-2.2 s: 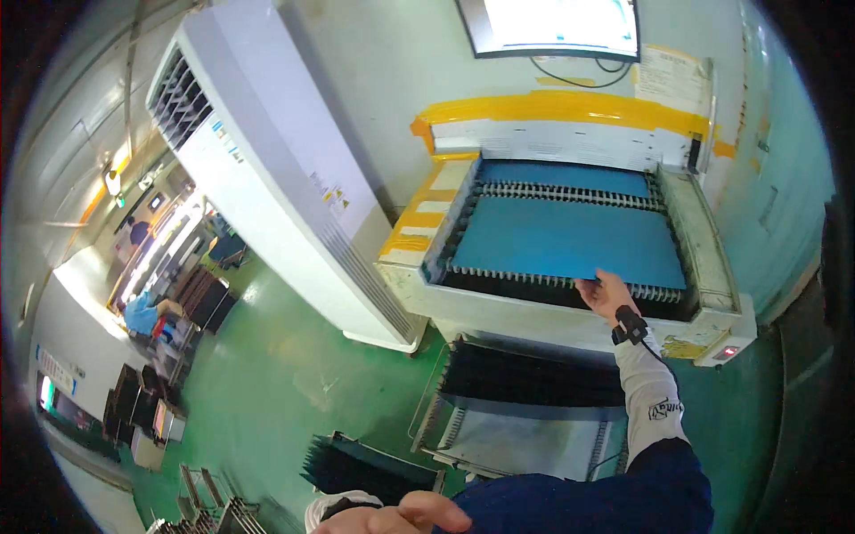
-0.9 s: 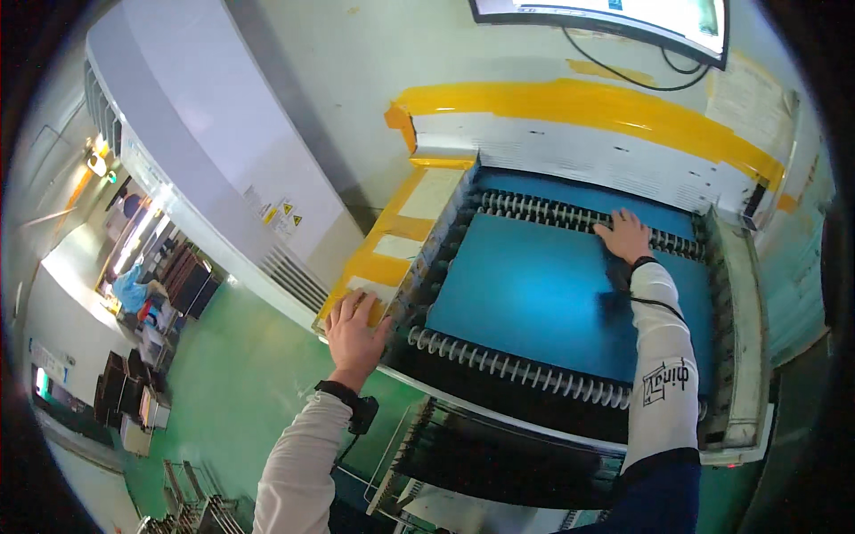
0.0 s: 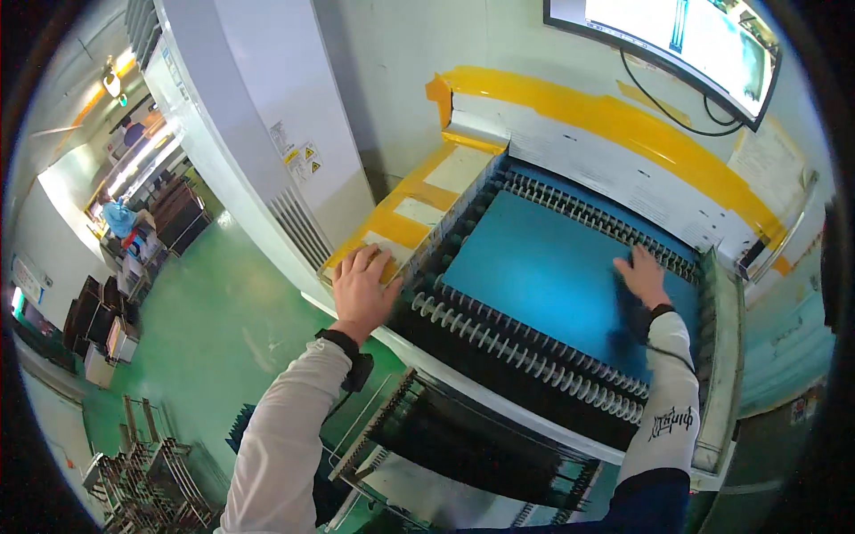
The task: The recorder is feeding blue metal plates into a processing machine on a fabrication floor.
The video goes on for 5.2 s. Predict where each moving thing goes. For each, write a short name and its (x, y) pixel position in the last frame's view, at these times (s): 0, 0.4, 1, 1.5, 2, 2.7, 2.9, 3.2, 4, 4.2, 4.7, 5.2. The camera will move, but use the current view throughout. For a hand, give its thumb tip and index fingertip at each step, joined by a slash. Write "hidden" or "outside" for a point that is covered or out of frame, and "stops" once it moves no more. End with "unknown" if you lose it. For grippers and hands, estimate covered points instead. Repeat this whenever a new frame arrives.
blue metal plate: (564, 278) (569, 268) (576, 260) stops
blue metal plate: hidden hidden hidden hidden (412, 481) (404, 469) (393, 473) (457, 467) (517, 375) (524, 369) (540, 357) (524, 340)
left hand: (397, 281)/(388, 253) (396, 278)/(386, 252) (402, 271)/(389, 247) (405, 267)/(391, 250) (415, 275)/(402, 252) (414, 268)/(399, 243) (416, 266)/(403, 241) (411, 266)/(400, 242) (401, 271)/(391, 249) (398, 270)/(388, 249) stops
right hand: (618, 264)/(637, 247) (572, 291)/(593, 258) (508, 417)/(502, 400) (468, 503)/(474, 485) (474, 489)/(479, 484) (487, 490)/(492, 487) (493, 503)/(499, 499) (549, 516)/(556, 508) (572, 439)/(568, 441) (559, 434)/(549, 436) (563, 418)/(543, 423) (531, 433)/(514, 436)

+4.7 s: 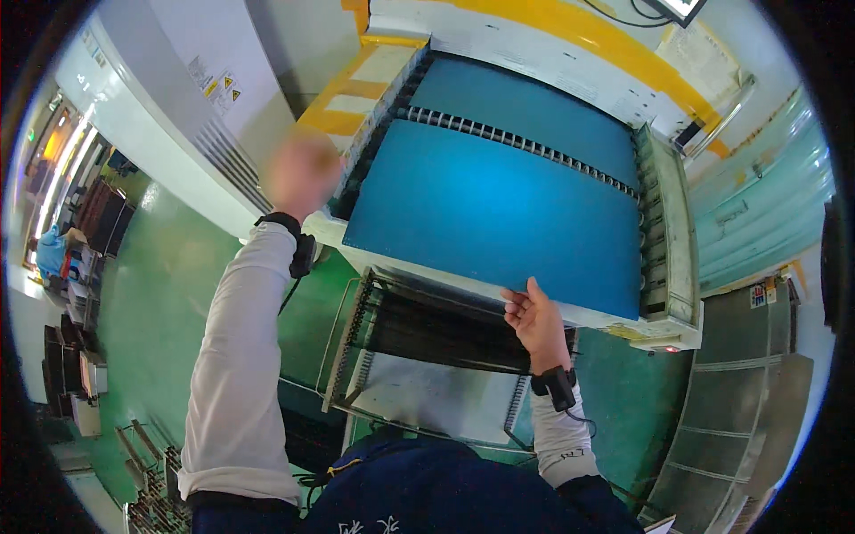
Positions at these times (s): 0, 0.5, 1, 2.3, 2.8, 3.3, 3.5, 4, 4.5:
blue metal plate: (501, 211) (482, 195) stops
blue metal plate: hidden hidden hidden (437, 356) (458, 358) (453, 354) stops
left hand: (337, 162)/(323, 144) (337, 159)/(321, 142) (342, 156)/(325, 138) (349, 161)/(331, 147) (356, 157)/(339, 146) stops
right hand: (534, 279)/(516, 289) (507, 299)/(491, 307) (460, 380)/(461, 364) (469, 364)/(473, 357) (474, 366)/(480, 356) stops

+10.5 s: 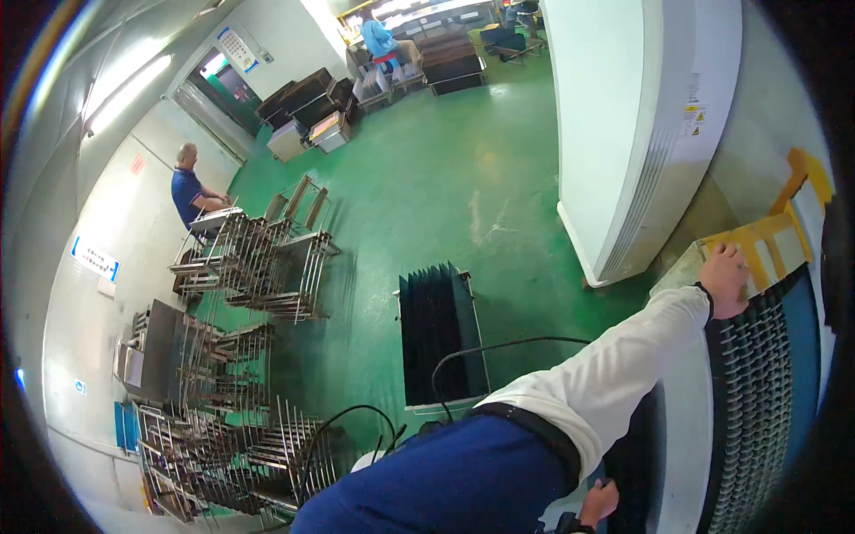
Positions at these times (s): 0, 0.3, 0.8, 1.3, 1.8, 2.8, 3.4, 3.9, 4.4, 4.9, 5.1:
blue metal plate: (596, 471) hidden hidden hidden hidden (727, 509) (771, 418) (784, 413) stops
right hand: (597, 484)/(605, 484) (597, 486)/(604, 486) (603, 483)/(606, 482) (603, 484)/(607, 484) (601, 486)/(607, 484) outside (738, 486)/(740, 477) (749, 470)/(742, 463) (658, 486)/(649, 481) (598, 491)/(613, 484) (586, 491)/(595, 488)

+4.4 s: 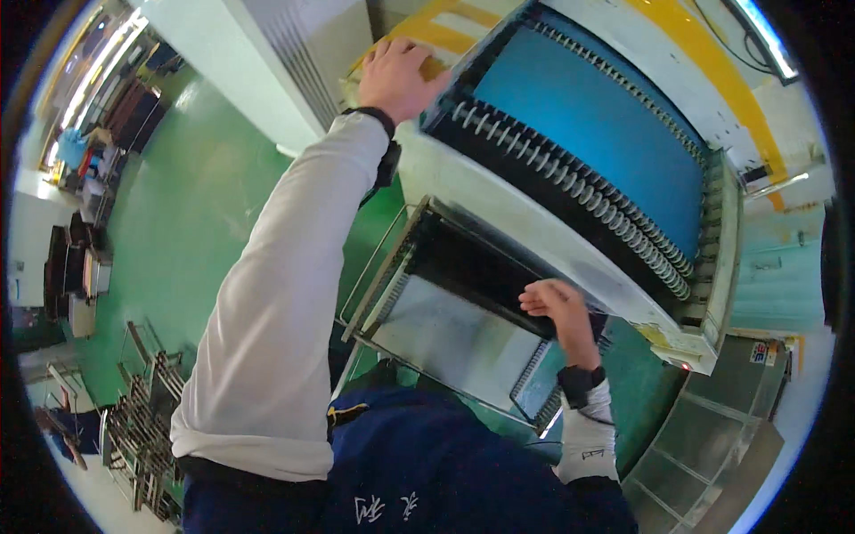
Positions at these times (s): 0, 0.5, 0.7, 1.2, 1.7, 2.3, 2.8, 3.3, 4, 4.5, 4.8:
blue metal plate: (608, 133) (608, 133) (608, 133) (608, 133) (608, 133) (608, 133) (608, 133) (608, 133) (633, 89) (631, 74) (631, 74)
blue metal plate: hidden hidden (457, 303) (485, 294) (623, 245) (555, 210) (567, 171) (555, 169) (555, 169) (563, 160) (575, 146)
right hand: (544, 286)/(533, 288) (502, 331)/(509, 314) (499, 334)/(504, 326) (542, 335)/(547, 332) (636, 339)/(640, 327) (588, 292)/(586, 287) (604, 262)/(599, 261) (600, 211)/(591, 204) (600, 115)/(609, 99) (581, 158)/(591, 126) (591, 141)/(601, 115)

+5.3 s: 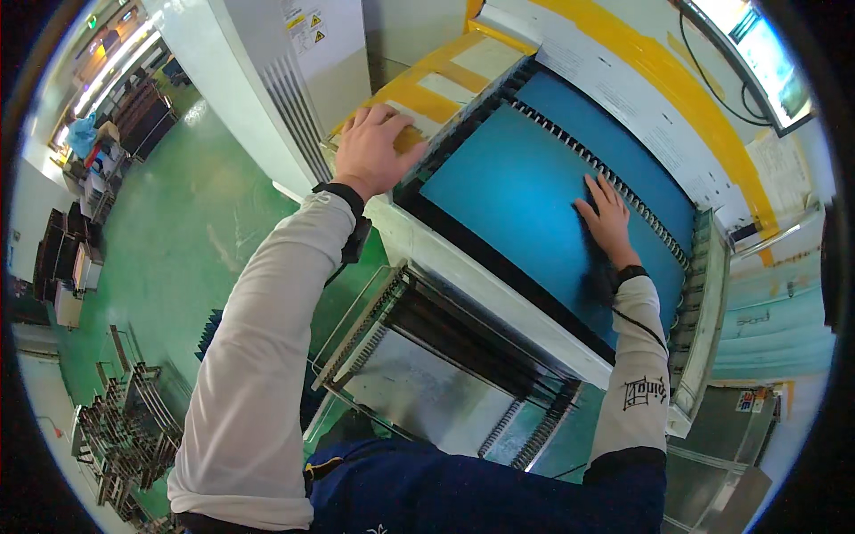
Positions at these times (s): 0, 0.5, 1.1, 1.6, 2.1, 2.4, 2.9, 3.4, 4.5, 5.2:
blue metal plate: (550, 218) (546, 240) stops
blue metal plate: hidden hidden hidden hidden (432, 347) (437, 350) (436, 347) (439, 354) (523, 342) (542, 308)
left hand: (420, 147)/(408, 122) (420, 145)/(407, 119) (424, 142)/(412, 115) (424, 142)/(411, 117) (424, 145)/(411, 122) (429, 147)/(415, 123) (430, 147)/(415, 129) (434, 144)/(416, 133) (423, 142)/(408, 125) (386, 214)/(380, 181)
right hand: (577, 204)/(589, 177) (549, 265)/(555, 230) (459, 401)/(462, 376) (458, 395)/(461, 376) (473, 378)/(478, 375) (475, 376)/(482, 373) (479, 373)/(486, 368) (479, 383)/(486, 382) (553, 426)/(559, 415) (530, 366)/(520, 370)

